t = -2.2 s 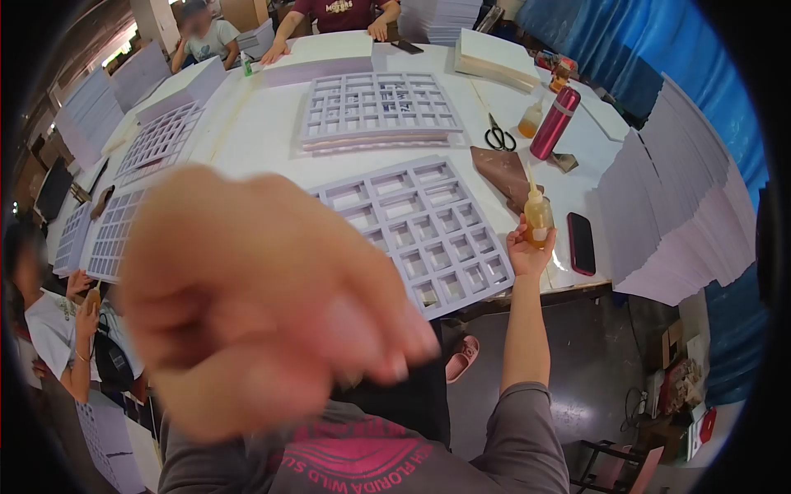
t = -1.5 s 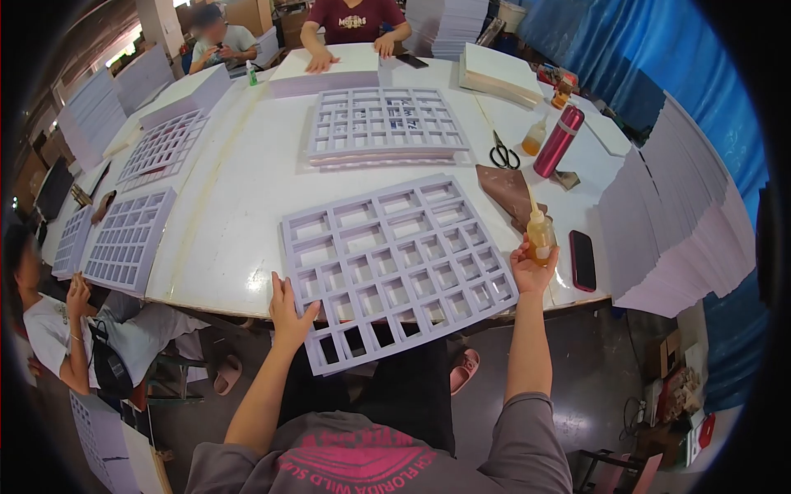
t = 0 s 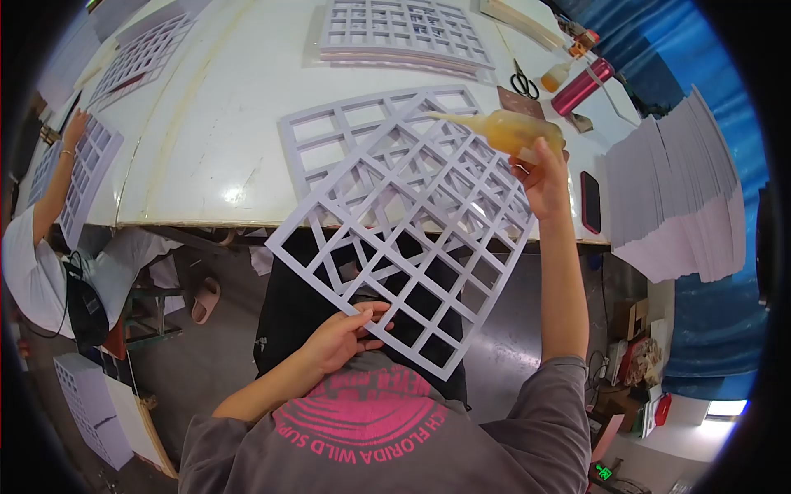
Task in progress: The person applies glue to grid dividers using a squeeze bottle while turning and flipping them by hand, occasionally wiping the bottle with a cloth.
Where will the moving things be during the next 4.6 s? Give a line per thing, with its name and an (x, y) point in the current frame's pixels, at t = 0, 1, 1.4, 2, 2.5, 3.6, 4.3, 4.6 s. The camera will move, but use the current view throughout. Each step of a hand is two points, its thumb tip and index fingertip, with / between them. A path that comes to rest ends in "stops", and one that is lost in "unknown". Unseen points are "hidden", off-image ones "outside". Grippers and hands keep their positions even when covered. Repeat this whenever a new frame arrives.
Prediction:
squeeze bottle of amber glue: (517, 133) (474, 115) (467, 123) (378, 219) (444, 186) (502, 179) (467, 246) (550, 203)
white grid divider: (414, 228) (400, 228) (398, 227) (398, 229) (386, 219) (395, 209) (390, 201) (400, 198)
left hand: (368, 309)/(385, 308) (367, 316)/(378, 314) (366, 317)/(377, 313) (373, 324)/(380, 314) (354, 303)/(369, 299) (362, 311)/(374, 309) (353, 301)/(363, 286) (336, 288)/(339, 263)
right hand: (540, 141)/(530, 134) (479, 114)/(495, 117) (475, 123)/(488, 123) (385, 224)/(406, 204) (470, 187)/(457, 186) (512, 181)/(521, 180) (491, 248)/(479, 241) (562, 206)/(561, 210)

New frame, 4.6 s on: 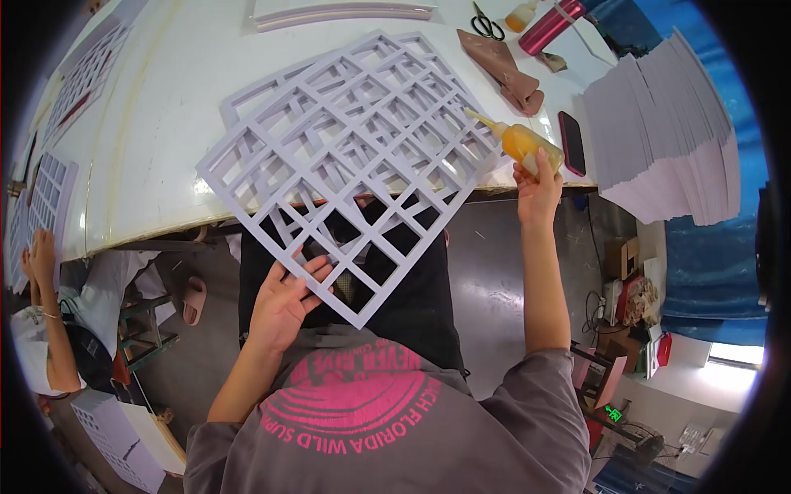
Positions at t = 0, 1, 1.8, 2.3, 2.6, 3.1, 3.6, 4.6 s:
squeeze bottle of amber glue: (529, 148) (441, 272) (555, 192) (463, 288) (425, 313) (340, 111) (308, 97) (384, 88)
white grid divider: (355, 163) (357, 171) (356, 160) (344, 169) (328, 180) (329, 193) (318, 196) (320, 193)
left hand: (300, 275)/(300, 246) (311, 302)/(298, 248) (284, 278)/(291, 250) (286, 277)/(297, 249) (284, 275)/(300, 256) (225, 272)/(243, 256) (236, 291)/(245, 263) (240, 287)/(243, 266)
right hand: (542, 150)/(541, 155) (455, 281)/(463, 260) (566, 194)/(564, 193) (480, 294)/(478, 274) (451, 317)/(435, 292) (354, 106)/(360, 99) (311, 91)/(332, 82) (396, 80)/(397, 86)

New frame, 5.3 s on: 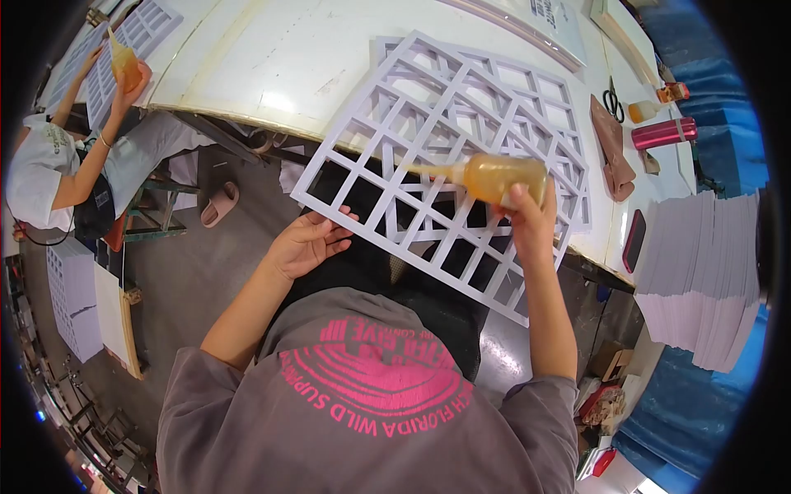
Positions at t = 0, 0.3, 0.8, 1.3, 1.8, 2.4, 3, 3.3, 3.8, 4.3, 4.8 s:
squeeze bottle of amber glue: (502, 179) (498, 215) (575, 154) (508, 252) (591, 184) (546, 248) (602, 222) (598, 231) (526, 304) (556, 286) (530, 307)
white grid divider: (435, 167) (438, 170) (454, 171) (468, 169) (465, 162) (468, 161) (464, 153) (460, 152) (461, 159) stops
left hand: (327, 221)/(343, 206) (325, 214)/(342, 201) (342, 213)/(358, 199) (351, 220)/(360, 200) (317, 178)/(332, 163) (344, 203)/(357, 183) (316, 178)/(330, 159) (310, 184)/(327, 168) (312, 182)/(330, 166) (307, 171)/(322, 150) (309, 169)/(323, 148)
right hand: (516, 185)/(523, 171) (525, 216)/(509, 202) (587, 160)/(590, 163) (523, 259)/(528, 243) (603, 190)/(603, 194) (557, 257)/(566, 246) (614, 231)/(613, 230) (605, 240)/(609, 242) (540, 313)/(542, 300) (573, 296)/(564, 284) (551, 317)/(539, 299)

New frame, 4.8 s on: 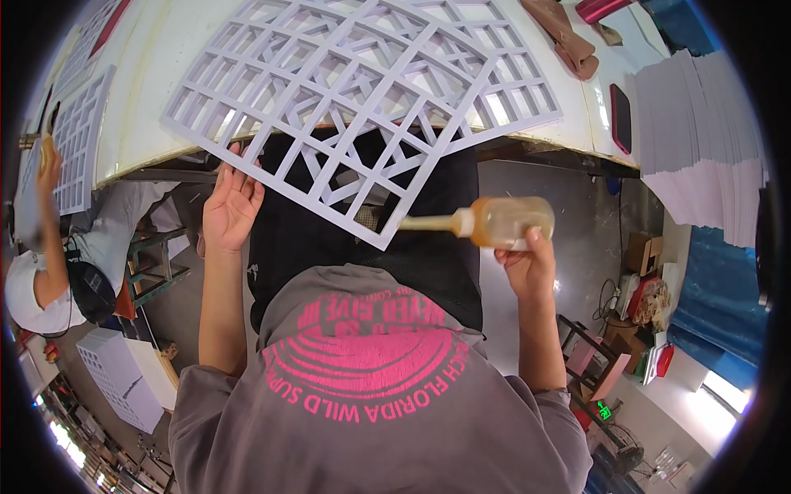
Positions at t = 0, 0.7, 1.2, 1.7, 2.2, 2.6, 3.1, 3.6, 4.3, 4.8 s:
squeeze bottle of amber glue: (508, 222) (585, 108) (604, 96) (599, 91) (610, 103) (598, 97) (469, 78) (449, 108) (386, 125) (381, 171)
white grid divider: (331, 99) (311, 55) hidden hidden hidden hidden hidden hidden hidden hidden
brown cloth: (562, 37) (562, 37) (562, 37) (562, 37) (562, 37) (562, 37) (562, 37) (562, 37) (589, 85) (386, 41)
left hand: (225, 172)/(235, 146) (208, 169)/(215, 149) outside outside (508, 70)/(520, 56) (554, 121)/(570, 66) (485, 112)/(478, 66) (464, 145)/(452, 87) (415, 158)/(391, 104) (413, 223)/(383, 134)
right hand: (535, 227)/(518, 209) (614, 123)/(580, 104) (620, 116)/(601, 90) (618, 111)/(600, 91) (625, 116)/(603, 86) (616, 108)/(588, 82) (531, 102)/(518, 99) (571, 72)/(585, 65) (614, 113)/(618, 103) (554, 38)/outside

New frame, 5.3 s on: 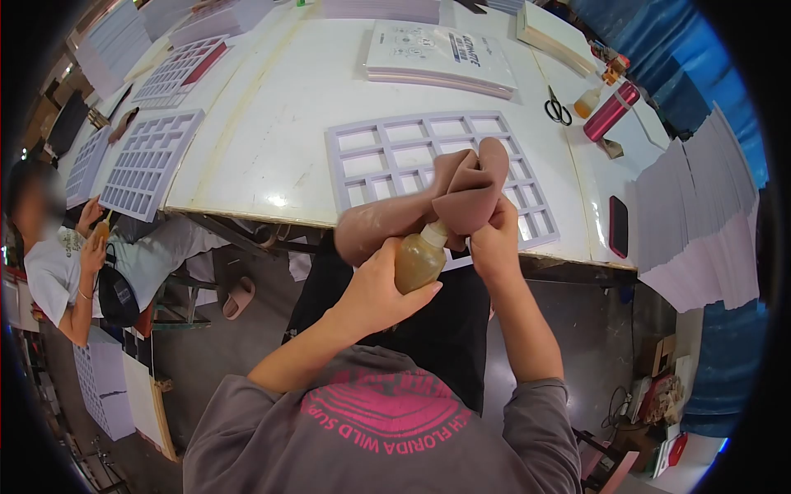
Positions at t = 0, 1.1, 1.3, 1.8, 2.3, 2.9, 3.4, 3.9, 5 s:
squeeze bottle of amber glue: (419, 261) (405, 315) (406, 311) (409, 296) (485, 274) (505, 273) (555, 215) (521, 147) (504, 136)
white grid divider: (439, 185) (439, 185) (439, 185) (439, 185) (438, 189) (439, 187) (453, 232) (451, 250) (449, 250)
brown cloth: (439, 200) (512, 172) (569, 134) (582, 167) stops
left hand: (434, 286)/(413, 242) (413, 337)/(406, 307) (414, 335)/(406, 301) (419, 319)/(411, 275) (447, 278)/(448, 227) (355, 247)/(361, 248) (401, 298)/(411, 299) (389, 309)/(403, 312) (385, 305)/(400, 308)
right hand: (460, 209)/(456, 191) (567, 174)/(559, 164) (603, 148)/(605, 136) (597, 221)/(598, 217) (515, 279)/(482, 253) (531, 293)/(516, 270) (568, 234)/(570, 208) (524, 149)/(542, 145) (507, 134)/(518, 140)

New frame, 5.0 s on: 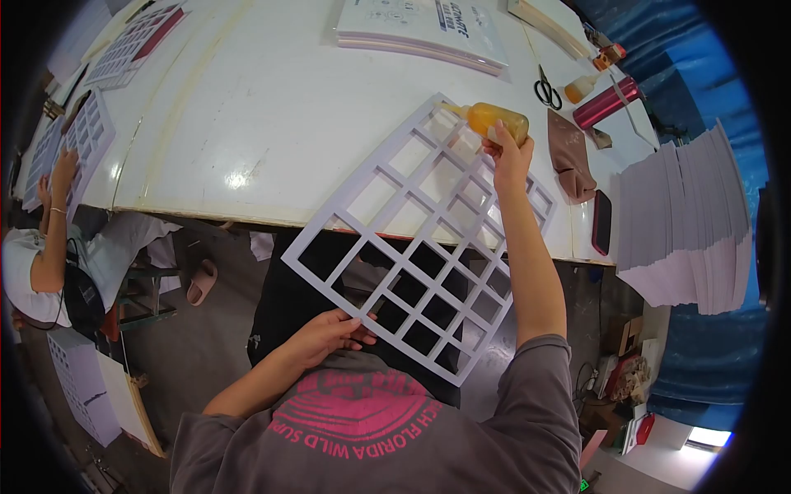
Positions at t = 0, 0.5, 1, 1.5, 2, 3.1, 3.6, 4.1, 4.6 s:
squeeze bottle of amber glue: (496, 123) (433, 197) (389, 257) (558, 193) (539, 220) (520, 188) (436, 252) (566, 250) (562, 269)
white grid divider: (420, 235) (425, 238) (420, 217) (409, 205) (405, 205) (397, 207) (406, 205) (390, 190) (389, 193)
left hand: (357, 320)/(372, 318) (363, 324)/(376, 318) (343, 293)/(356, 281) (340, 293)/(357, 288) (350, 311)/(360, 295) (354, 316)/(366, 305) (356, 315)/(368, 304) (317, 289)/(331, 274) (320, 294)/(332, 276)
right hand: (500, 122)/(510, 128) (445, 199)/(452, 193) (421, 254)/(401, 245) (570, 195)/(568, 201) (550, 223)/(548, 223) (530, 190)/(533, 193) (443, 262)/(458, 247) (576, 259)/(572, 255) (571, 276)/(571, 273)

